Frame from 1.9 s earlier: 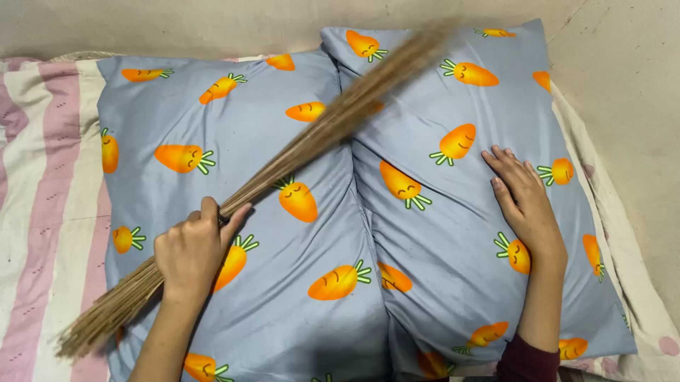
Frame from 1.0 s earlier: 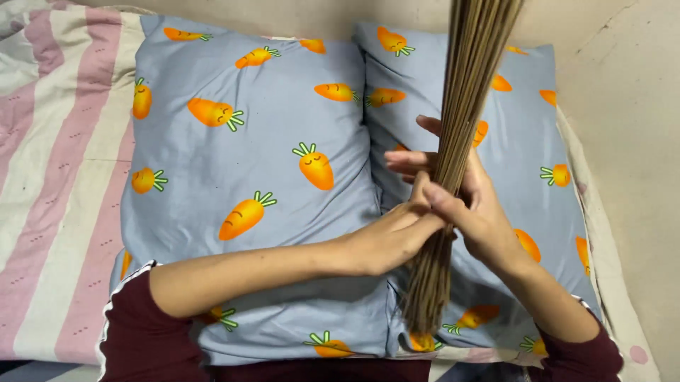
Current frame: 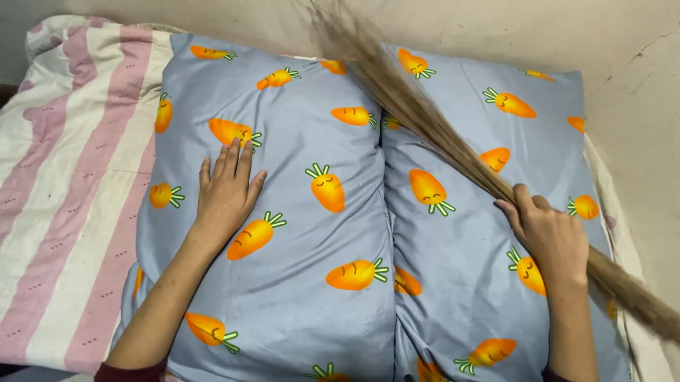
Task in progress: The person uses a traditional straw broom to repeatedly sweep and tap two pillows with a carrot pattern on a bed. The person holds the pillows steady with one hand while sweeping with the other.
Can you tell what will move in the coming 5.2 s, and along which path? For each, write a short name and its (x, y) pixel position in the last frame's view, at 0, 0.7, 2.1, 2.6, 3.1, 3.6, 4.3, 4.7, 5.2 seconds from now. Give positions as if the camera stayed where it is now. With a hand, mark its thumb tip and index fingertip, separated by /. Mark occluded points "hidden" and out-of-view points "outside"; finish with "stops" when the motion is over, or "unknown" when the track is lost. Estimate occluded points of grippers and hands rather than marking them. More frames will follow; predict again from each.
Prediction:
straw broom: (467, 161) (452, 183) (474, 173) (468, 175) (455, 196) (447, 210) (477, 180) (459, 200) (470, 195)
right hand: (498, 205)/(528, 204) (494, 216)/(518, 207) (503, 207)/(532, 217) (498, 211)/(530, 218) (488, 225)/(521, 224) (484, 234)/(518, 231) (501, 218)/(535, 226) (499, 231)/(529, 233) (504, 232)/(533, 238)

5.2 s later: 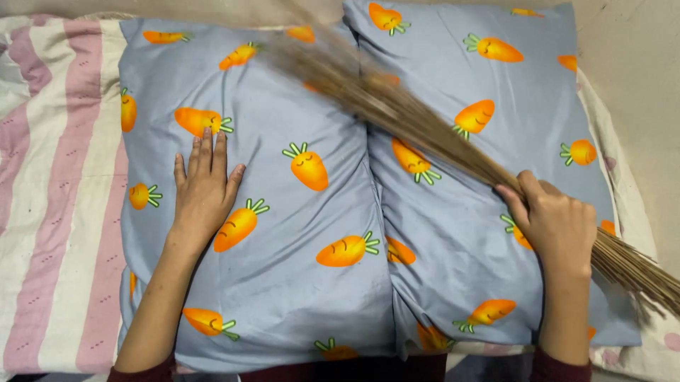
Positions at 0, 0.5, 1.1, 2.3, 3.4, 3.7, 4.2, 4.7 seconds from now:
straw broom: (462, 155) (472, 152) (475, 161) (452, 161) (474, 157) (452, 177) (445, 198) (446, 180)
left hand: (243, 168)/(221, 134) (245, 168)/(225, 136) (247, 169)/(227, 138) (245, 170)/(224, 139) (247, 170)/(228, 139) (247, 168)/(226, 137) (241, 175)/(239, 158) (247, 162)/(226, 133)
right hand: (500, 191)/(531, 193) (497, 188)/(530, 197) (492, 189)/(530, 197) (484, 194)/(521, 194) (491, 184)/(526, 191) (483, 202)/(519, 201) (488, 219)/(517, 202) (489, 205)/(523, 199)

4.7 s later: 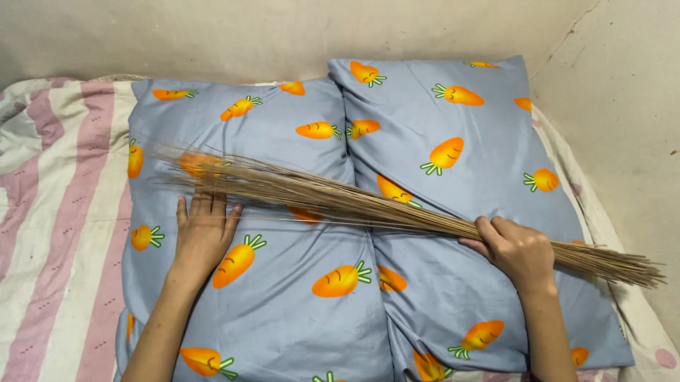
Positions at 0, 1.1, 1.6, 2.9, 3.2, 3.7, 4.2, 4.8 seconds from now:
straw broom: (420, 220) (423, 219) (423, 224) (433, 209) (420, 226) (419, 239) (436, 215) (460, 187)
left hand: (240, 212)/(222, 188) (240, 214)/(222, 185) (240, 217)/(223, 187) (241, 216)/(223, 188) (241, 215)/(223, 188) (236, 226)/(237, 197) (240, 217)/(222, 187) (242, 218)/(225, 188)
right hand: (460, 239)/(489, 232) (459, 242)/(486, 234) (458, 245)/(484, 240) (468, 239)/(492, 234) (464, 247)/(481, 238) (461, 262)/(492, 249) (483, 241)/(508, 232) (493, 227)/(532, 230)

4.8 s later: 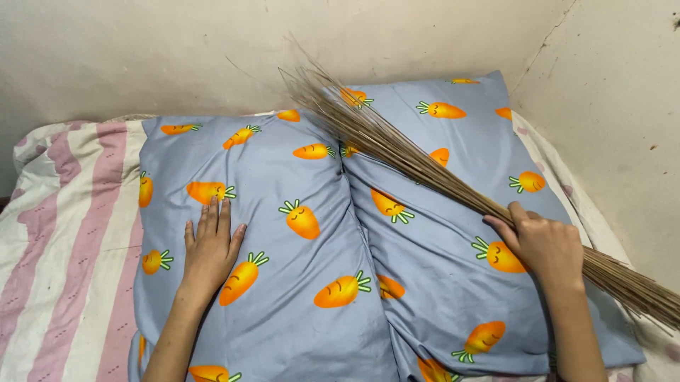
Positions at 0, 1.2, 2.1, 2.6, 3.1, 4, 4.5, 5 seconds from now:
straw broom: (452, 188) (434, 228) (434, 214) (451, 220) (455, 208) (445, 213) (443, 217) (450, 196)
right hand: (486, 224)/(523, 224) (468, 245)/(500, 235) (465, 236)/(497, 228) (483, 238)/(517, 234) (486, 225)/(514, 217) (479, 232)/(510, 220) (469, 236)/(496, 221) (474, 218)/(510, 216)

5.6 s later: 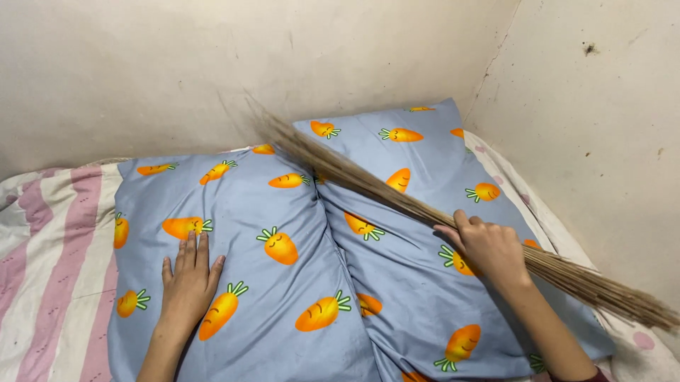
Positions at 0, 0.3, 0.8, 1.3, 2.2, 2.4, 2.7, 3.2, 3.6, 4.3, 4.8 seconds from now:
straw broom: (409, 207) (393, 233) (385, 170) (317, 243) (308, 258) (306, 261) (271, 242) (285, 261) (279, 252) (241, 235) (253, 245)
left hand: (223, 262)/(203, 235) (221, 256)/(204, 230) (358, 273)/(360, 230) (282, 308)/(259, 295) unknown
right hand: (436, 233)/(468, 229) (424, 252)/(447, 247) (384, 211)/(353, 206) (456, 238)/(451, 211) (463, 233)/(455, 207) (462, 235)/(456, 213) (462, 239)/(453, 214) (462, 242)/(453, 219) stops

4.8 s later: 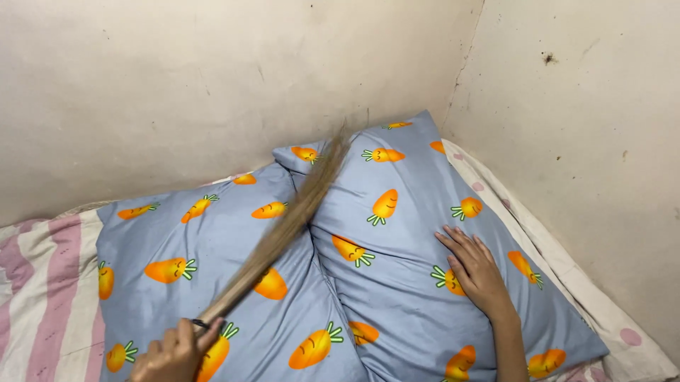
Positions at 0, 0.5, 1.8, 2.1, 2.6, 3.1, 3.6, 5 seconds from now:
straw broom: (242, 280) (272, 291) (265, 289) (226, 279) (231, 279) (249, 286) (274, 296) (283, 313)
left hand: (228, 317)/(189, 346) (244, 335)/(203, 355) (230, 325)/(194, 352) (204, 321)/(170, 355) (216, 319)/(179, 351) (223, 319)/(188, 351) (238, 330)/(199, 355) (241, 341)/(191, 360)
right hand: (451, 257)/(437, 234) (451, 257)/(443, 250) (452, 259)/(438, 237) (451, 259)/(437, 237) (452, 259)/(439, 237) (453, 261)/(440, 239) (449, 262)/(436, 241) (448, 262)/(439, 246)

